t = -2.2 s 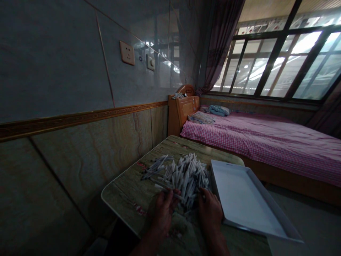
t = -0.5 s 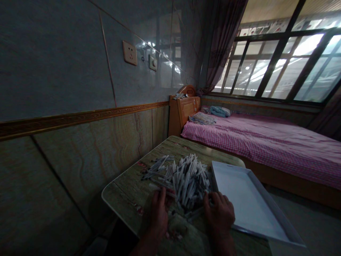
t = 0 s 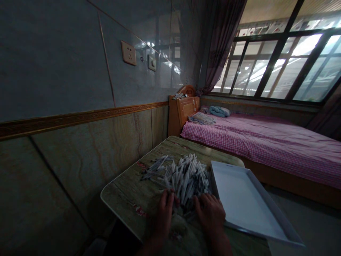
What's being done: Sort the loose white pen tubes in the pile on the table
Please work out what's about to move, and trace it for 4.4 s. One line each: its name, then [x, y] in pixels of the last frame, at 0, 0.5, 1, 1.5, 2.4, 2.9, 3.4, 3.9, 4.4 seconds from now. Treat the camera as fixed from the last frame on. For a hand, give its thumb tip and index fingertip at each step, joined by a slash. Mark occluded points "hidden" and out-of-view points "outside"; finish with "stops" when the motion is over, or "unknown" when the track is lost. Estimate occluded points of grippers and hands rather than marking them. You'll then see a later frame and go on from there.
left hand: [175, 191]/[176, 194] [187, 206]/[191, 205] [188, 205]/[188, 210] [185, 206]/[188, 211] [184, 199]/[184, 198] [168, 190]/[167, 190] [165, 202]/[165, 191] [163, 194]/[166, 187] [159, 182]/[161, 182]
right hand: [195, 196]/[199, 204] [192, 196]/[189, 202] [193, 198]/[190, 204] [191, 197]/[195, 210] [185, 205]/[180, 194] [186, 203]/[182, 192] [180, 214]/[174, 208] [172, 218]/[170, 220] [169, 221]/[166, 221]

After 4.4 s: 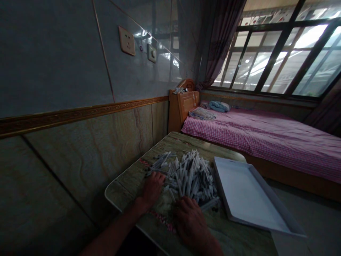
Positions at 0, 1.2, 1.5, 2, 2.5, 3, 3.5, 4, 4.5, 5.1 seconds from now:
white pen tube: hidden [179, 167] [185, 174] [186, 175] [187, 179] stops
left hand: [164, 179]/[166, 179] [182, 169]/[181, 171] [187, 172]/[185, 173] [188, 175]/[187, 174] [189, 177]/[187, 177] stops
right hand: [175, 218]/[173, 217] [194, 200]/[188, 194] [202, 194]/[199, 188] [199, 191]/[197, 196] [200, 191]/[197, 195] [200, 191]/[197, 194] [201, 190]/[198, 193] stops

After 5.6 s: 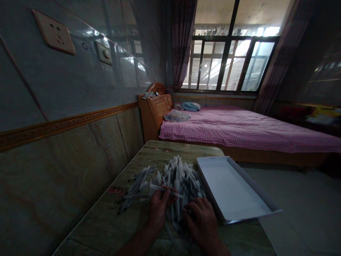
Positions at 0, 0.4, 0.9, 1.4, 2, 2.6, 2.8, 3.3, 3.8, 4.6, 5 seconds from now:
white pen tube: [167, 191] [171, 196] [161, 186] [151, 182] [170, 196] [172, 203] [172, 202] hidden hidden hidden hidden
left hand: [170, 189]/[168, 190] [175, 193]/[172, 194] [164, 184]/[162, 185] [154, 179]/[154, 182] [176, 195]/[173, 196] [165, 189]/[171, 193] [162, 187]/[167, 193] [170, 192]/[172, 189] [171, 200]/[174, 186] [141, 190]/[150, 183] [139, 198]/[144, 191]
right hand: [188, 211]/[186, 210] [191, 205]/[189, 204] [194, 205]/[193, 208] [198, 204]/[197, 208] [197, 203]/[195, 207] [180, 214]/[178, 226] [184, 214]/[182, 218] [190, 207]/[187, 202] [190, 208]/[186, 199] [186, 211]/[181, 209] [187, 211]/[182, 210]

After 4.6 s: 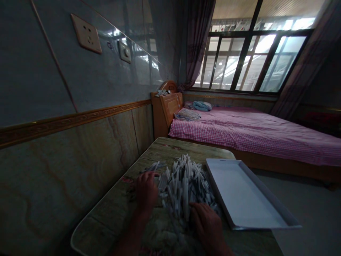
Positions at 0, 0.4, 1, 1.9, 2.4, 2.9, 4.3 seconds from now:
left hand: [151, 182]/[159, 177] [149, 190]/[153, 184] [154, 176]/[155, 175] [181, 191]/[179, 191] [179, 188]/[179, 192] stops
right hand: [193, 209]/[188, 206] [195, 209]/[190, 207] [196, 210]/[191, 205] [199, 206]/[196, 212] [198, 207]/[194, 210] [197, 207]/[194, 205] unknown

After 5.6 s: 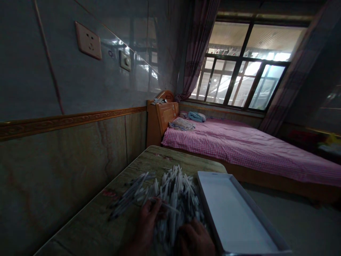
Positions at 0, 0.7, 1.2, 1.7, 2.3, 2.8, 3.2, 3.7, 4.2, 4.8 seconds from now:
white pen tube: [164, 205] [170, 211] [152, 197] [157, 200] hidden hidden hidden hidden hidden hidden
white pen tube: hidden hidden hidden hidden hidden hidden hidden [160, 204] [169, 214] [168, 214]
left hand: [162, 199]/[161, 201] [169, 206]/[167, 208] [144, 190]/[145, 194] [163, 202]/[161, 194] [151, 197]/[155, 191] [135, 201]/[133, 198] [134, 199]/[132, 198] [163, 202]/[161, 200] [171, 212]/[167, 210] [171, 213]/[166, 212]
right hand: [183, 231]/[180, 231] [186, 224]/[184, 225] [187, 223]/[189, 231] [191, 223]/[193, 232] [189, 226]/[190, 230] [189, 226]/[188, 230] [188, 225]/[188, 230] [186, 229]/[182, 229] [186, 227]/[183, 234] [186, 226]/[183, 229]

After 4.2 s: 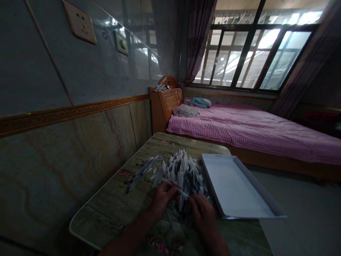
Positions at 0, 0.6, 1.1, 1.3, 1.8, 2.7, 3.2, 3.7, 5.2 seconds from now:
white pen tube: [176, 188] [176, 189] [176, 188] [176, 188] [176, 188] [173, 184] [174, 186] [168, 181] [159, 174]
left hand: [177, 187]/[174, 186] [178, 187]/[174, 187] [177, 187]/[173, 187] [178, 187]/[173, 187] [178, 187]/[174, 187] [172, 181]/[169, 182] [174, 182]/[170, 184] [169, 178]/[166, 180] [164, 178]/[161, 172]
right hand: [191, 198]/[189, 203] [192, 198]/[189, 200] [191, 197]/[189, 197] [192, 196]/[190, 200] [192, 197]/[190, 198] [193, 198]/[192, 198] [191, 198]/[191, 197] [193, 196]/[192, 199] [197, 196]/[195, 197]

